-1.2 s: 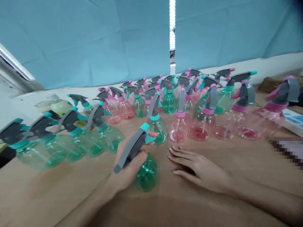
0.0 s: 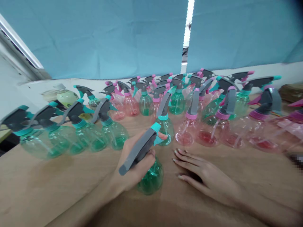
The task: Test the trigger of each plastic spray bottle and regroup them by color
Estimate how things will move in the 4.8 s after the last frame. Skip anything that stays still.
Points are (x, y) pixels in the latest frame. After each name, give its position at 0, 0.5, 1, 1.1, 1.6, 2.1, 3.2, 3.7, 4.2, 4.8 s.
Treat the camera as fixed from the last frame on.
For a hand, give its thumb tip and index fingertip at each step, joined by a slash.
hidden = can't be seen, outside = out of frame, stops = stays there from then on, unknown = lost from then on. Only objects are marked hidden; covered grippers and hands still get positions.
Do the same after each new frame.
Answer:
green spray bottle: (148, 167) (149, 167) (149, 167) (149, 167) (149, 168) (148, 170) (151, 175) hidden hidden (152, 177)
left hand: (154, 153)/(165, 138) (158, 156)/(169, 133) (157, 156)/(167, 133) (156, 156)/(167, 133) (156, 157)/(168, 136) (156, 157)/(169, 142) (157, 163)/(161, 161) unknown

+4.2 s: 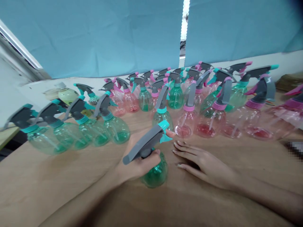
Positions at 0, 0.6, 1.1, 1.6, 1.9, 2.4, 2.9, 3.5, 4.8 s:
green spray bottle: hidden (151, 164) (152, 164) (152, 164) (151, 164) (150, 165) (151, 164) (153, 167) (135, 123)
right hand: (181, 167)/(171, 150) (181, 167)/(172, 152) (181, 167)/(173, 152) (181, 167)/(172, 151) (181, 167)/(172, 152) (181, 167)/(171, 151) (182, 168)/(172, 150) (149, 199)/(149, 157) (131, 133)/(138, 109)

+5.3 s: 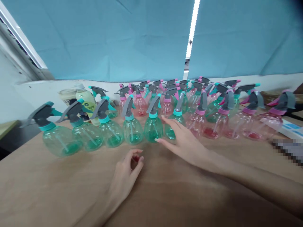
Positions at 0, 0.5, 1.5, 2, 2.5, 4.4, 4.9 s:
green spray bottle: (176, 120) (176, 120) (188, 156) (194, 163) (180, 146) (178, 148) (180, 146)
left hand: (141, 158)/(142, 155) (142, 158)/(141, 154) (200, 148)/(190, 129) (210, 145)/(209, 135) (189, 131)/(195, 118) (181, 135)/(188, 129) (188, 134)/(193, 120)
right hand: (160, 138)/(161, 119) (178, 128)/(183, 110) (188, 175)/(186, 150) (204, 204)/(186, 152) (203, 165)/(193, 146) stops

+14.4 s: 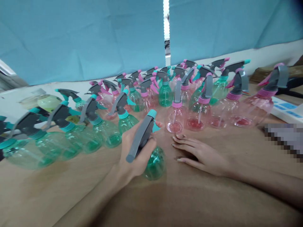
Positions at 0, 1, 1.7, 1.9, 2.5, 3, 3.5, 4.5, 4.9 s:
green spray bottle: (151, 153) (150, 154) (152, 157) (154, 155) (153, 124) (151, 119) stops
left hand: (154, 139)/(160, 127) (159, 133)/(158, 123) (163, 145)/(152, 119) (144, 154)/(140, 132) (147, 167)/(151, 164) (147, 164)/(151, 163) (148, 162)/(151, 162) stops
right hand: (181, 161)/(172, 146) (181, 162)/(171, 148) (139, 179)/(145, 152) (145, 173)/(152, 148) (145, 131)/(153, 116) (142, 125)/(151, 111) (143, 131)/(151, 105) (170, 122)/(179, 103) (171, 129)/(179, 113)

